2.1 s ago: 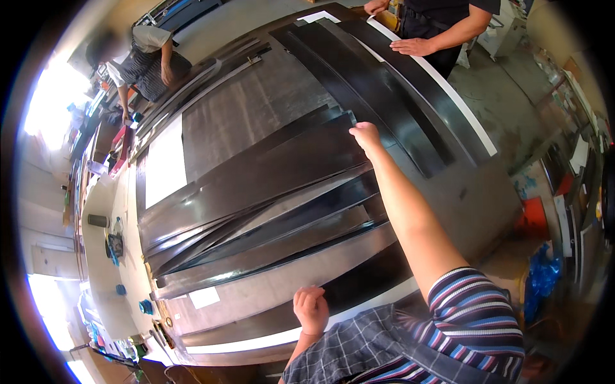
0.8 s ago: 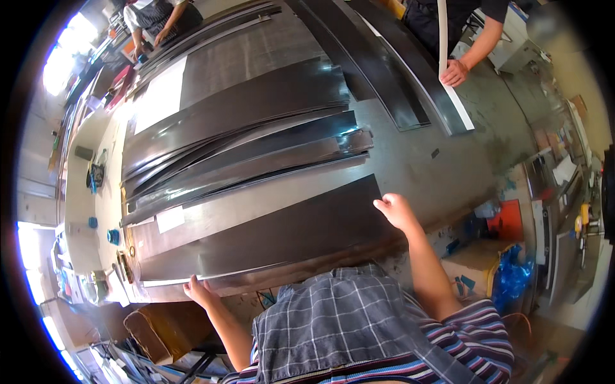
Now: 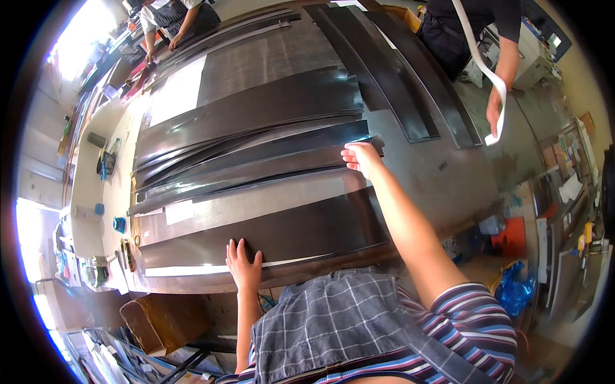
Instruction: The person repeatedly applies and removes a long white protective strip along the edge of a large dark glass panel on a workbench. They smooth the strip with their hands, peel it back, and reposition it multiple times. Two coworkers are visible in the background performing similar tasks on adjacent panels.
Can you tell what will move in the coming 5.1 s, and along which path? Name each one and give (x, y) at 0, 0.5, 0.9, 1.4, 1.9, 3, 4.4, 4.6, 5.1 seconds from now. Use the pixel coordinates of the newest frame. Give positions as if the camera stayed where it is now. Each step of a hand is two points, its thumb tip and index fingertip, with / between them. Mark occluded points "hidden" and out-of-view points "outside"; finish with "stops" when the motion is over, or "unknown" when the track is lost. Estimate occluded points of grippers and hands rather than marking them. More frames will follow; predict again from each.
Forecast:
wide dark glossy sheet: (269, 238) (269, 238) (269, 238) (269, 238) (255, 222) (250, 228) (272, 228) stops
long white-backed strip: (250, 169) (230, 182) (225, 220) (238, 232) (241, 242) (226, 254) (226, 256) stops
left hand: (259, 255)/(241, 241) (260, 257)/(241, 245) (239, 235)/(242, 227) (183, 234)/(189, 221) (161, 258)/(149, 251) (179, 278)/(170, 271) (175, 274)/(161, 268) (173, 274)/(160, 268) (166, 272)/(163, 270)
right hand: (349, 145)/(345, 146) (336, 150)/(335, 147) (351, 232)/(346, 229) (370, 213)/(368, 196) (248, 246)/(251, 245) (228, 254)/(231, 254) (226, 257)/(230, 257) stops

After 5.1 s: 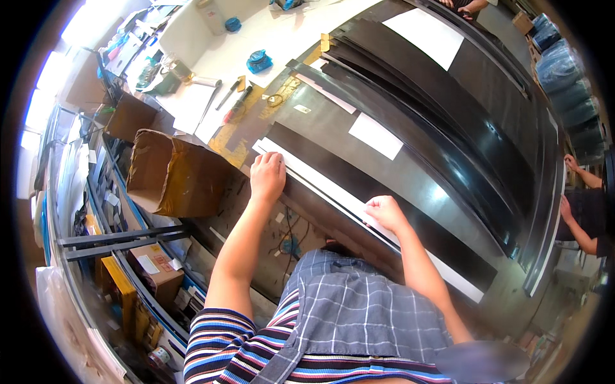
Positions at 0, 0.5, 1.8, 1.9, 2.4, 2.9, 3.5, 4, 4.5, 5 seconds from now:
long white-backed strip: (352, 204) (362, 216) (371, 222) (373, 222) (386, 232) (394, 238) (403, 244) (403, 247) (409, 251) (428, 245)
left hand: (283, 163)/(280, 156) (282, 163)/(278, 157) (287, 163)/(277, 154) (290, 165)/(277, 155) (386, 234)/(381, 229) (392, 234)/(382, 230) (419, 259)/(414, 256) (436, 273)/(429, 269) (433, 273)/(428, 270) (494, 294)/(491, 298)
right hand: (365, 210)/(365, 211) (419, 253)/(424, 257) (420, 255)/(424, 256) (420, 255)/(425, 257) (416, 250)/(419, 252) (460, 286)/(462, 287) (462, 287)/(465, 288) (461, 288)/(467, 291) (478, 292)/(475, 296) (486, 299)/(479, 291)

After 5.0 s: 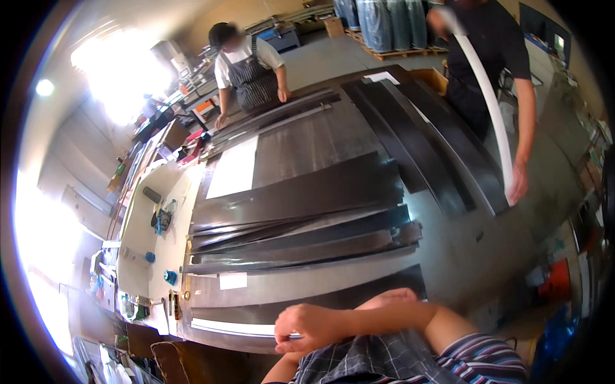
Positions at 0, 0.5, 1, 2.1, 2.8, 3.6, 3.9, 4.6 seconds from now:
wide dark glossy sheet: (298, 194) (298, 194) (298, 194) (298, 194) (298, 194) (295, 198) (292, 199) (290, 261)
left hand: (409, 300)/(415, 304) (406, 288)/(410, 292) (409, 290)/(412, 294) (412, 294)/(416, 299) (405, 293)/(410, 297) (344, 303)/(355, 299) (336, 306)/(346, 301) (242, 280)/(253, 271)
right hand: (280, 348)/(286, 342) (275, 336)/(281, 331) (280, 345)/(287, 339) (282, 344)/(289, 341) (288, 338)/(292, 331) (378, 179)/(379, 184) (377, 176)/(380, 182) (445, 244)/(455, 248)

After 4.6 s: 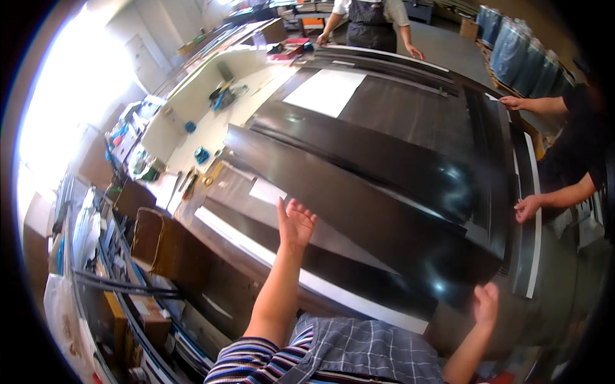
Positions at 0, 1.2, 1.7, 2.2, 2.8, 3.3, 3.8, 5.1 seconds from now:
wide dark glossy sheet: (351, 211) (335, 264) (338, 269) stops
left hand: (287, 199)/(303, 197) (310, 267)/(299, 248) (385, 253)/(392, 232) unknown
right hand: (477, 288)/(480, 297) (432, 245)/(430, 244) (421, 234)/(429, 233) (422, 233)/(430, 232) (429, 230)/(434, 233) (426, 232)/(431, 234) (442, 226)/(434, 229) (428, 234)/(430, 230)

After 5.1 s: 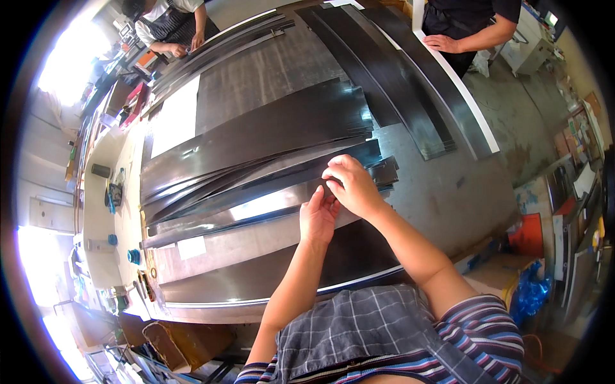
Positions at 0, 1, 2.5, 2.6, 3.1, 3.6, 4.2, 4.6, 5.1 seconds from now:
long white-backed strip: (264, 204) (265, 208) (251, 214) (251, 214) (242, 215) (231, 216) (225, 217) (246, 214) (250, 214)
left hand: (318, 188)/(324, 186) (320, 194)/(324, 191) (313, 211)/(319, 212) (312, 214)/(318, 214) (311, 213)/(317, 211) (310, 211)/(317, 209) (309, 230)/(311, 225) (304, 237)/(308, 239) (302, 240)/(305, 241)
right hand: (332, 180)/(331, 176) (332, 194)/(335, 187) (404, 132)/(366, 130) (402, 128)/(363, 125) (384, 119)/(348, 118) (369, 120)/(333, 121) (356, 123)/(324, 126) (349, 112)/(318, 119) (347, 74)/(316, 80)

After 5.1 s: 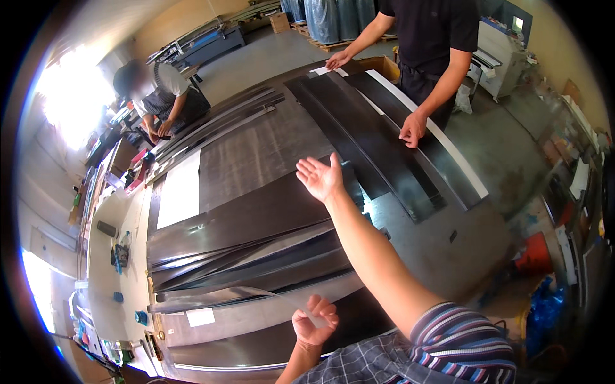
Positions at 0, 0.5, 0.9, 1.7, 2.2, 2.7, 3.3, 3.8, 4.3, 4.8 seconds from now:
long white-backed strip: (255, 292) (249, 304) (258, 330) (319, 322) (314, 324) (293, 342) (255, 348) (259, 341) (246, 351) (247, 352)
left hand: (304, 314)/(307, 314) (315, 318)/(321, 321) (278, 321)/(297, 306) (208, 341)/(207, 329) (213, 345)/(203, 332) (205, 355)/(196, 346) (210, 357)/(207, 352) (226, 361)/(212, 355) (217, 362)/(202, 357) (210, 360)/(197, 356)
right hand: (333, 152)/(306, 160) (292, 283)/(297, 303) (317, 330)/(313, 330) (356, 199)/(321, 204) (278, 296)/(279, 292) (276, 351)/(279, 346) (251, 346)/(255, 343) (247, 341)/(251, 338) (242, 347)/(245, 345) (241, 348)/(246, 346)

